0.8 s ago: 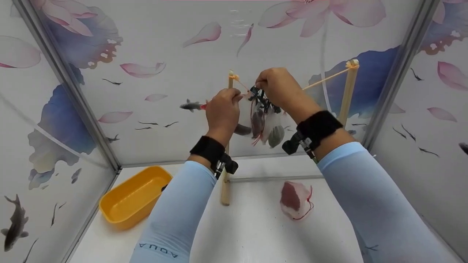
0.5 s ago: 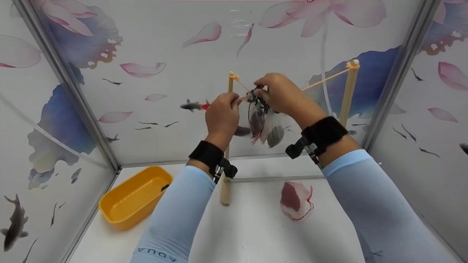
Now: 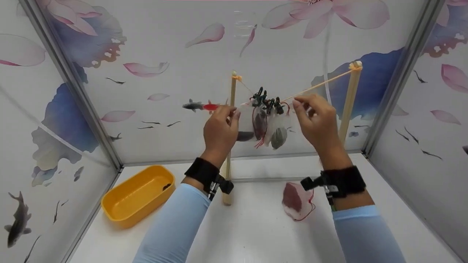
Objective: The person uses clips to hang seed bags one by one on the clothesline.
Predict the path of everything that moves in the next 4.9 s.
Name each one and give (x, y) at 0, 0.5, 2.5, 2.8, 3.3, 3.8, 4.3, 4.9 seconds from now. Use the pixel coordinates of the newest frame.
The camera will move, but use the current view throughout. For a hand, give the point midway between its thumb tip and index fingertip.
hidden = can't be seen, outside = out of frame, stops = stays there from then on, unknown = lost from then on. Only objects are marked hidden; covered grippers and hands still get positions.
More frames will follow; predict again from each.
dark green clip: (167, 187) hidden hidden (165, 166) (238, 160) (278, 166) (285, 165) (291, 163)
left hand: (241, 113) (192, 149) unknown
right hand: (297, 104) (333, 168) unknown

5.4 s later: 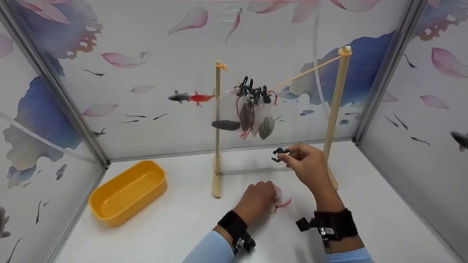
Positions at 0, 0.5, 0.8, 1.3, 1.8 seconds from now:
dark green clip: (279, 154) (278, 155) (278, 155) (273, 127) (244, 68)
mesh seed bag with red seeds: (276, 196) (263, 196) (250, 186) (225, 145) (229, 106)
left hand: (277, 200) (252, 201) (253, 193) (227, 135) (229, 83)
right hand: (283, 155) (284, 156) (286, 154) (282, 125) (255, 67)

